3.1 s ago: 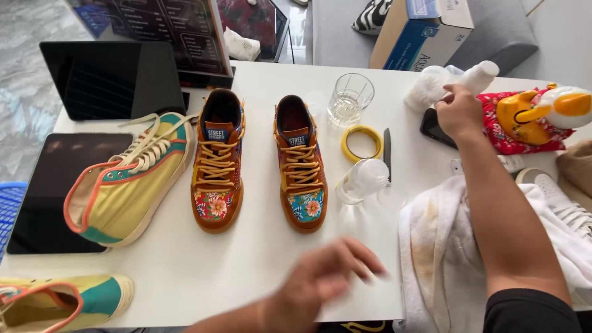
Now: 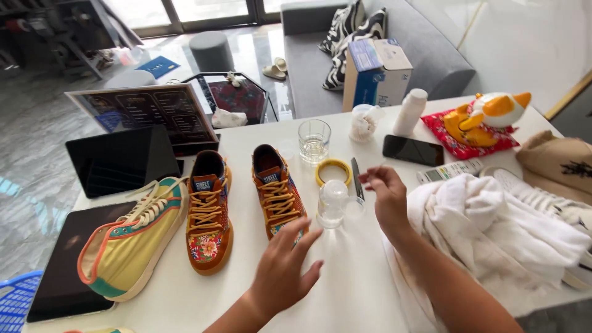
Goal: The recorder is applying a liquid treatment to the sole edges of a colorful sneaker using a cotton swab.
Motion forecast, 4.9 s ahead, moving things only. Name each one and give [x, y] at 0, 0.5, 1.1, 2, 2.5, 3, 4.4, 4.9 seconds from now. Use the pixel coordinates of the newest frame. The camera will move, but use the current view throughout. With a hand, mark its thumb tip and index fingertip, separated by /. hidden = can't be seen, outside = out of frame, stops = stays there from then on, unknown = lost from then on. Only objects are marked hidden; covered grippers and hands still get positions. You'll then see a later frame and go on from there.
clear plastic flip-top pump bottle: [332, 203] [334, 193] stops
cotton swab: [373, 171] [373, 179] [385, 177] [360, 180] [355, 180] [351, 186] [348, 178] [353, 174]
left hand: [321, 267]/[318, 232] [345, 206]/[330, 166] [343, 207]/[330, 167] [348, 206]/[324, 174] [347, 206]/[323, 173] [341, 206]/[323, 173] [344, 208]/[322, 176] [346, 210]/[323, 177]
right hand: [374, 176]/[367, 171] [369, 184]/[365, 180] [378, 181]/[375, 178] [362, 185]/[357, 179] [354, 185]/[353, 180] [349, 191]/[351, 188] [353, 183]/[350, 176] [359, 175]/[358, 173]

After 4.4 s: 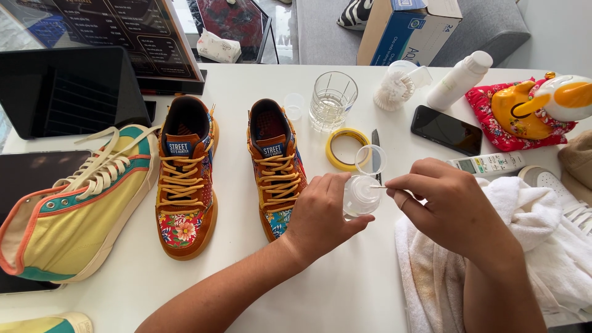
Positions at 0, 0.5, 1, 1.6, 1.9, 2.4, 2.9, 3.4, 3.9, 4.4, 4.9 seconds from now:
orange sneaker with blue floral toe: [277, 169] [277, 169] [277, 169] [277, 169] [277, 169] [277, 169] [276, 160] [268, 183] [267, 193] stops
cotton swab: [387, 188] [393, 183] [390, 174] [391, 196] [347, 205] [323, 224] [328, 222] [305, 267] [295, 270] [293, 271] [280, 286]
left hand: [371, 220]/[348, 177] [372, 223]/[349, 177] [372, 224]/[349, 180] [271, 214]/[261, 212] [275, 238]/[312, 223] [251, 242]/[235, 248] [292, 229]/[299, 198] [278, 239]/[246, 201] [283, 256]/[264, 233] [278, 253]/[260, 231] [278, 255]/[260, 232]
right hand: [393, 196]/[390, 187] [402, 186]/[400, 182] [399, 180]/[392, 176] [397, 205]/[390, 193] [353, 218]/[347, 208] [327, 229]/[321, 225] [333, 230]/[323, 231] [310, 262]/[307, 249] [299, 269]/[298, 268] [295, 273]/[293, 271] [290, 276]/[290, 275]

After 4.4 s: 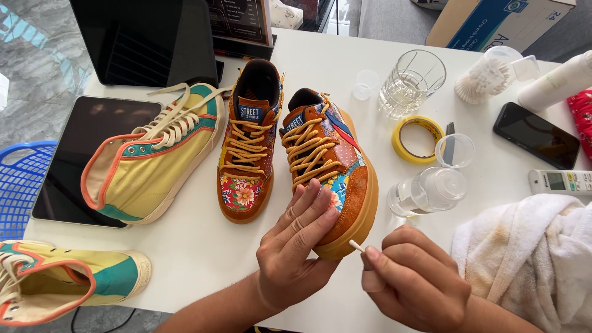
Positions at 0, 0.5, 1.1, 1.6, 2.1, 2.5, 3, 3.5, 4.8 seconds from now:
cotton swab: [364, 252] [350, 265] [356, 260] [351, 263] [349, 266] [348, 266] [351, 264] [363, 255] [349, 269]

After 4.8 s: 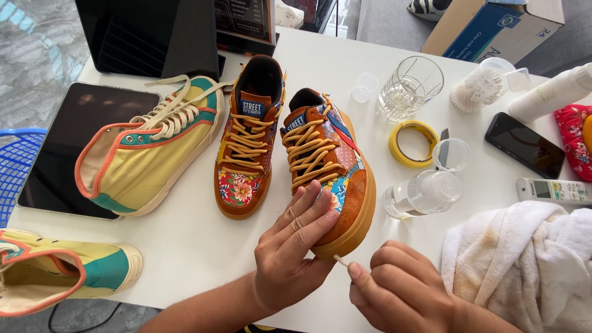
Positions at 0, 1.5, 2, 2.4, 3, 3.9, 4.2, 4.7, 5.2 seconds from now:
orange sneaker with blue floral toe: [328, 171] [338, 193] [375, 184] [352, 210] [343, 212] stops
cotton swab: [349, 265] [425, 270] [464, 223] [421, 275] [410, 280] [414, 283] [407, 293] [408, 285] [407, 280]
left hand: [341, 232]/[335, 207] [345, 248]/[345, 225] [375, 234]/[393, 203] [337, 263]/[332, 238] [356, 279]/[331, 262] [354, 282]/[329, 267] [357, 282]/[331, 272] stops
right hand: [361, 261]/[362, 258] [406, 267]/[423, 271] [437, 234]/[456, 221] [393, 278]/[403, 268] [378, 276]/[386, 265] [379, 279]/[384, 267] [375, 288]/[381, 273] [374, 278]/[380, 268] [375, 280]/[380, 269]

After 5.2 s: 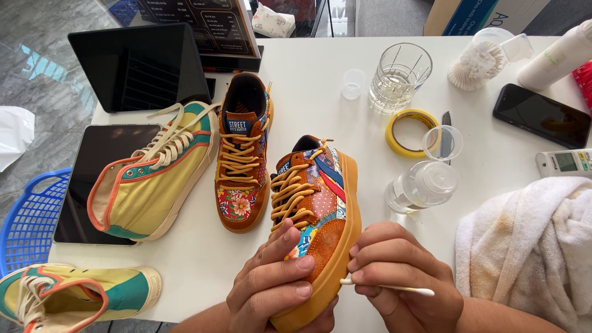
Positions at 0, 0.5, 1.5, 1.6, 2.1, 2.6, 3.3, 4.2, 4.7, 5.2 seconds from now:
orange sneaker with blue floral toe: [315, 226] [317, 226] [316, 229] [315, 229] [313, 232] [312, 230] [312, 230] [307, 235] stops
cotton swab: [387, 287] [387, 291] [388, 306] [383, 319] [383, 307] [382, 307] [383, 304] [381, 300] [380, 299] [380, 293]
left hand: [336, 292]/[304, 286] [334, 292]/[303, 289] [334, 298]/[303, 289] [332, 298]/[302, 290] [332, 303]/[300, 293] [332, 304]/[300, 296] [330, 298]/[295, 291] [329, 302]/[296, 293] [328, 302]/[295, 294] [331, 308]/[297, 296]
right hand: [354, 291]/[358, 278] [354, 292]/[358, 280] [345, 302]/[350, 288] [346, 305]/[350, 293] [345, 302]/[348, 288] [346, 304]/[347, 296] [344, 297]/[347, 290] [342, 297]/[348, 284] [340, 299]/[344, 290] [338, 298]/[343, 285]

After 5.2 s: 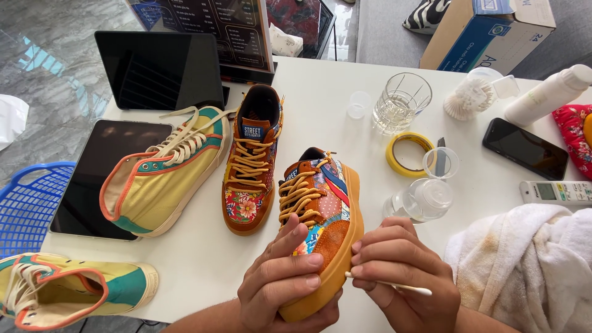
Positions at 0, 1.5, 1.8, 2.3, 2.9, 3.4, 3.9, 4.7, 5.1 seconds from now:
cotton swab: [388, 284] [385, 291] [386, 288] [383, 285] [382, 289] [386, 280] [384, 284] [384, 291] [380, 302]
left hand: [340, 299]/[313, 282] [338, 293]/[309, 280] [340, 294]/[311, 282] [333, 289]/[305, 279] [336, 291]/[308, 281] [336, 290]/[308, 279] [336, 294]/[309, 284] [338, 296]/[310, 284] [340, 301]/[313, 287]

